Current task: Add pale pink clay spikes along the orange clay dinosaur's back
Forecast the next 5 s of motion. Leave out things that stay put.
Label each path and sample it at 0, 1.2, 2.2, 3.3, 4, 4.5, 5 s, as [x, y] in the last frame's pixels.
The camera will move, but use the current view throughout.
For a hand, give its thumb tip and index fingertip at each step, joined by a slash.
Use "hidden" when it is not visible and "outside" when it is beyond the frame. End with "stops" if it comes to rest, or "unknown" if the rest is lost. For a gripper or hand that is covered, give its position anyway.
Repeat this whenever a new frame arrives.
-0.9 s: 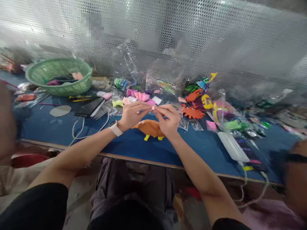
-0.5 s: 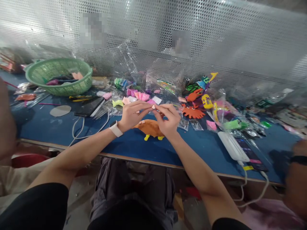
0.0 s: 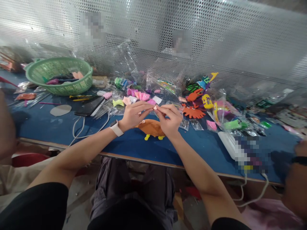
left hand: [152, 109]/[155, 108] [153, 108]/[153, 107] [156, 111]/[155, 110] [158, 116]/[156, 111] [153, 109]/[156, 114] [153, 111]/[156, 114] [154, 110]/[152, 116]
right hand: [155, 109]/[154, 108] [156, 109]/[154, 107] [157, 109]/[154, 107] [156, 111]/[154, 109] [153, 114]/[154, 108] stops

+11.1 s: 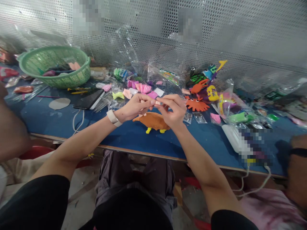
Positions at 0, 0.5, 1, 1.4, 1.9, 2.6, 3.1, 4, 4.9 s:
left hand: [157, 101]/[151, 110] [156, 102]/[152, 109] [156, 102]/[151, 111] [156, 103]/[155, 110] [156, 104]/[154, 110] [154, 94]/[153, 109] [155, 100]/[154, 110] [157, 105]/[155, 110] [156, 98]/[151, 109]

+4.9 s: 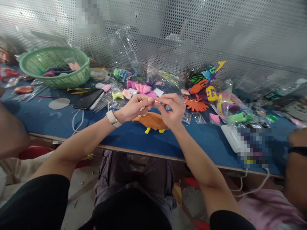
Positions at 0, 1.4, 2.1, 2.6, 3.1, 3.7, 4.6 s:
left hand: [155, 98]/[150, 109] [159, 109]/[156, 107] [157, 106]/[155, 106] [158, 110]/[155, 108] [156, 107]/[154, 107] stops

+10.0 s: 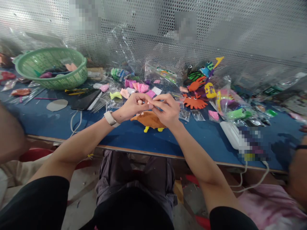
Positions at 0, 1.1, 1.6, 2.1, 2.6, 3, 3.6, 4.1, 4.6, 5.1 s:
left hand: [155, 109]/[151, 106] [152, 101]/[150, 104] [152, 99]/[150, 104] [152, 97]/[148, 102] [153, 98]/[148, 103] [152, 98]/[150, 103] [152, 101]/[151, 106] [152, 101]/[150, 107] [153, 102]/[152, 107] [156, 106]/[151, 104]

